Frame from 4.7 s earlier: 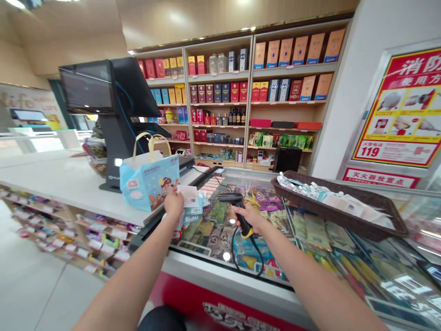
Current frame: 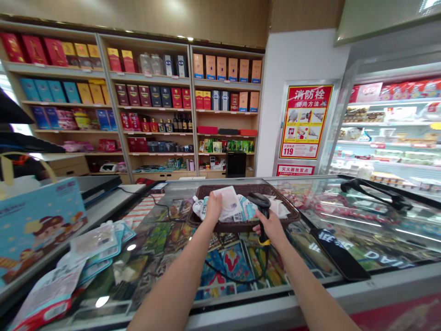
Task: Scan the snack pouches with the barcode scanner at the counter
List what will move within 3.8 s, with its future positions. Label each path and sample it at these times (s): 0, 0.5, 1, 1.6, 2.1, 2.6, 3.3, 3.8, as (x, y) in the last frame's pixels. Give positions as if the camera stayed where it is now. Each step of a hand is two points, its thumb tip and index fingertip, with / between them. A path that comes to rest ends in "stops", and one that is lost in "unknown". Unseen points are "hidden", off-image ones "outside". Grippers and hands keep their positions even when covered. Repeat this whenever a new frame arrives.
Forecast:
black and yellow barcode scanner: (263, 210) (253, 204) (251, 204) (250, 202) (248, 219) (241, 218) (142, 240) (183, 222)
pale pink snack packet: (226, 200) (219, 186) (223, 184) (219, 184) (216, 195) (211, 197) (98, 234) (102, 238)
left hand: (218, 193)/(216, 191) (219, 187)/(216, 186) (219, 183)/(218, 184) (215, 181)/(215, 183) (211, 195)/(212, 197) (205, 195)/(206, 197) (89, 236)/(86, 227) (134, 221)/(133, 212)
right hand: (254, 209)/(257, 212) (246, 201)/(247, 205) (244, 205)/(247, 208) (244, 201)/(245, 202) (241, 220)/(242, 221) (233, 222)/(233, 220) (124, 253)/(139, 247) (171, 228)/(180, 226)

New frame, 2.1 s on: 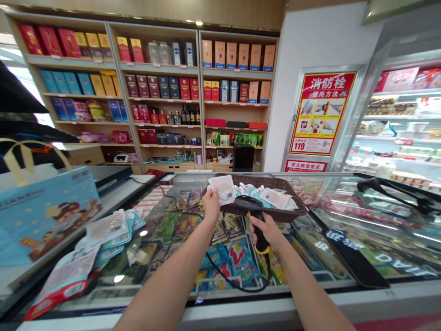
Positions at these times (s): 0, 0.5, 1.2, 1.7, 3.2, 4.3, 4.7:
black and yellow barcode scanner: (256, 215) (248, 215) (150, 231) (190, 215) (267, 201) (256, 207) (211, 210)
pale pink snack packet: (223, 189) (218, 191) (111, 221) (114, 225) stops
pale pink snack packet: hidden hidden hidden hidden (237, 176) (231, 181) (165, 198)
left hand: (218, 189)/(219, 191) (212, 189)/(213, 191) (103, 223)/(100, 215) (144, 211)/(143, 202) (239, 186)/(236, 184) (231, 189)/(229, 185) (160, 209)/(160, 201)
right hand: (249, 216)/(249, 217) (240, 218)/(241, 215) (134, 242)/(148, 237) (178, 220)/(187, 219) (260, 203)/(262, 206) (248, 207)/(250, 210) (202, 213)/(207, 215)

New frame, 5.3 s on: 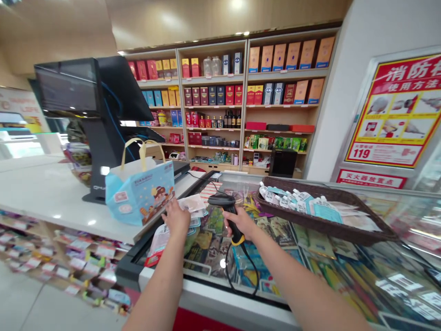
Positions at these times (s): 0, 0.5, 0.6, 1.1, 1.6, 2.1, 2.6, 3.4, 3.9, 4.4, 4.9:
black and yellow barcode scanner: (229, 210) (292, 207) (322, 211) (348, 205) (349, 210) (340, 216) (335, 218) (284, 217) (231, 221) (233, 223) (294, 208)
blue spouted snack pouch: hidden hidden hidden hidden hidden (283, 187) (285, 187) (234, 189) (186, 214) (194, 227) (201, 237)
left hand: (183, 209)/(175, 197) (261, 207)/(261, 200) (290, 209)/(289, 203) (314, 205)/(306, 204) unknown
right hand: (221, 213)/(224, 213) (287, 210)/(285, 210) (314, 211)/(312, 213) (339, 203)/(339, 207) (339, 208)/(339, 213) (335, 217)/(332, 218) (329, 220)/(327, 223) (278, 220)/(279, 222) (223, 227)/(228, 226) (226, 228)/(231, 225) (288, 209)/(287, 209)

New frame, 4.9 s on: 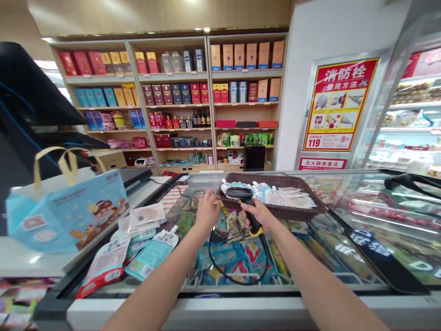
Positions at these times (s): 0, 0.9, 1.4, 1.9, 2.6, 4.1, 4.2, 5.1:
black and yellow barcode scanner: (246, 202) (301, 196) (297, 196) (296, 199) (297, 198) (299, 218) (293, 211) (270, 211)
blue spouted snack pouch: hidden (266, 188) (257, 184) (257, 191) (244, 192) (262, 197) (260, 197) (236, 195)
left hand: (219, 202)/(220, 200) (276, 179)/(271, 182) (248, 175)/(252, 175) (252, 183)/(253, 183) (238, 181)/(237, 186) (257, 191)/(263, 192) unknown
right hand: (240, 205)/(242, 205) (293, 193)/(295, 197) (290, 196)/(291, 200) (290, 201)/(291, 202) (288, 198)/(290, 203) (289, 217)/(289, 214) (284, 211)/(285, 208) (263, 216)/(269, 218)

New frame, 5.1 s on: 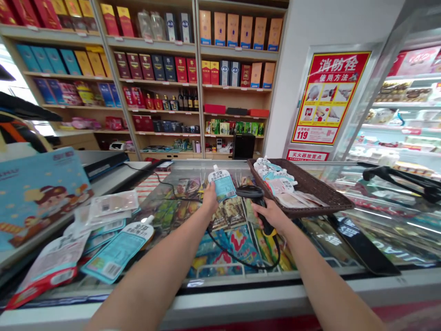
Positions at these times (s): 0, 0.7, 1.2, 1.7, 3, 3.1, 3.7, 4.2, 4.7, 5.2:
black and yellow barcode scanner: (257, 200) (257, 204) (235, 204) (153, 221) (319, 201) (319, 204) (313, 204) (262, 193) (261, 204) (260, 206)
blue spouted snack pouch: (223, 184) (224, 186) (178, 200) (95, 226) hidden hidden hidden (102, 229) stops
red and white spouted snack pouch: hidden hidden hidden hidden (279, 183) (278, 185) (276, 172) (232, 180) (225, 184) (226, 185)
right hand: (250, 206)/(256, 208) (247, 208)/(255, 214) (228, 208)/(234, 214) (137, 229)/(153, 225) (311, 199)/(310, 205) (312, 200)/(310, 206) (305, 203)/(305, 209) (254, 198)/(258, 200) (252, 207)/(258, 212) (251, 209)/(258, 215)

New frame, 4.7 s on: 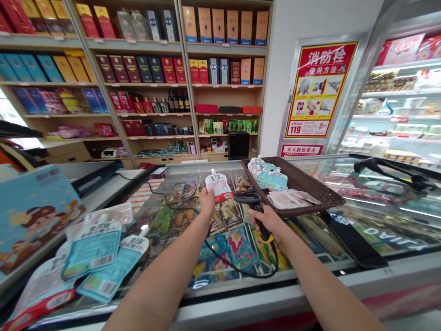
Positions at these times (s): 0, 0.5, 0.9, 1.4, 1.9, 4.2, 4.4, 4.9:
black and yellow barcode scanner: (255, 206) (253, 208) (239, 210) (169, 223) (152, 228) (241, 197) (247, 190) (265, 211)
red and white spouted snack pouch: (219, 188) (220, 188) (203, 183) (115, 217) (112, 234) (123, 222) stops
blue spouted snack pouch: hidden hidden hidden hidden hidden (255, 151) (221, 163) (226, 189)
left hand: (213, 185)/(213, 186) (214, 187)/(215, 187) (196, 182)/(197, 182) (105, 220)/(108, 213) (98, 233)/(105, 218) (247, 152)/(247, 149) (215, 166)/(214, 161) (220, 189)/(220, 185)
right hand: (246, 210)/(252, 214) (245, 211)/(252, 217) (231, 213)/(237, 218) (156, 234)/(166, 230) (139, 239)/(149, 235) (231, 193)/(228, 193) (238, 189)/(243, 192) (256, 215)/(261, 218)

